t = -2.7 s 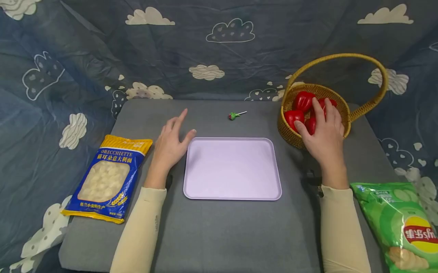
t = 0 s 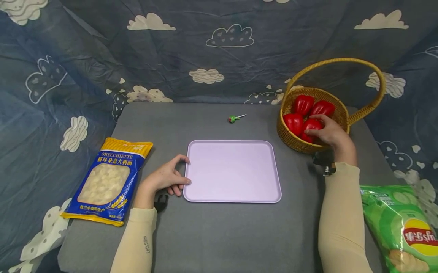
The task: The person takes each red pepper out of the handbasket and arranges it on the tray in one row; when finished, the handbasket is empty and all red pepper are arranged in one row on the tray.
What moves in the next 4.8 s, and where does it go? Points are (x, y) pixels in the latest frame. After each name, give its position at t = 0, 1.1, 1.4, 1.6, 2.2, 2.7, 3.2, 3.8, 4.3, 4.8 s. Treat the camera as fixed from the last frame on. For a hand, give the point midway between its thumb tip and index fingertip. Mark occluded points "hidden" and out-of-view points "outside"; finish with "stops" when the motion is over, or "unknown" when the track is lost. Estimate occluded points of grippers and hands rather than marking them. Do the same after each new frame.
red bell pepper: (313, 130) (317, 128) (319, 123) (314, 122) (255, 125) (218, 137) (202, 146) (196, 147) stops
right hand: (315, 124) (321, 120) (321, 115) (315, 114) (258, 120) (220, 133) (205, 141) (198, 141) (198, 142) (200, 138)

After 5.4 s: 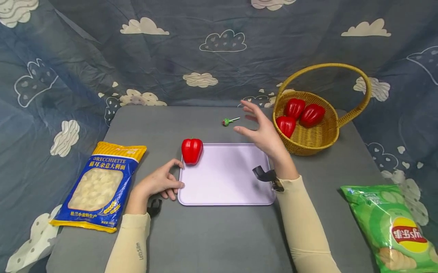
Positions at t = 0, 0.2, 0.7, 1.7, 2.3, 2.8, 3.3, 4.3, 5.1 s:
right hand: (244, 116) (267, 111) (301, 107) (291, 117) (290, 120) (289, 120) (288, 121) (294, 118) (293, 113)

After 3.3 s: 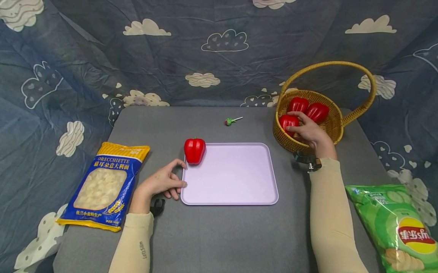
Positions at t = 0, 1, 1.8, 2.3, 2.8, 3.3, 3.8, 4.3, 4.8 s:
red bell pepper: (289, 124) (292, 122) (290, 118) (262, 124) (234, 134) (220, 146) (216, 149) stops
right hand: (291, 120) (297, 117) (295, 113) (268, 120) (239, 130) (223, 142) (220, 144) stops

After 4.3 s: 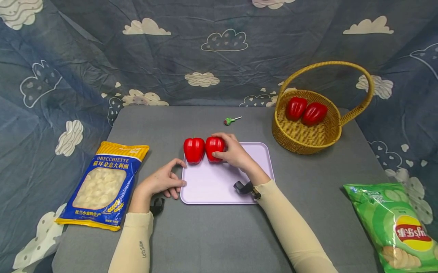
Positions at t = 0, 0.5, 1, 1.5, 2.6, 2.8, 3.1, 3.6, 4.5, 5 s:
right hand: (219, 145) (219, 144) (225, 139) (255, 120) (328, 98) (326, 100) (323, 105) (320, 106) (318, 109) (316, 109)

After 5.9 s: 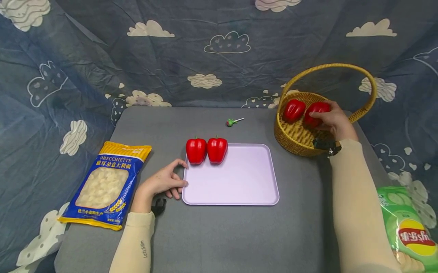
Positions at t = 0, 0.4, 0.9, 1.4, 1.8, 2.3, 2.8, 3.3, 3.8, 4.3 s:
red bell pepper: (317, 114) (319, 111) (311, 109) (290, 116) (272, 127) (257, 138) (243, 145) (239, 149) stops
right hand: (323, 108) (324, 104) (316, 102) (296, 113) (278, 124) (262, 134) (248, 141) (244, 144) stops

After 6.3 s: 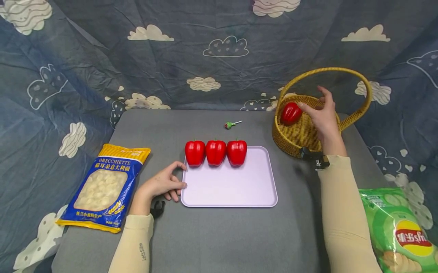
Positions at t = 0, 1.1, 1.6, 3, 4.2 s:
right hand: (314, 94) (299, 103) stops

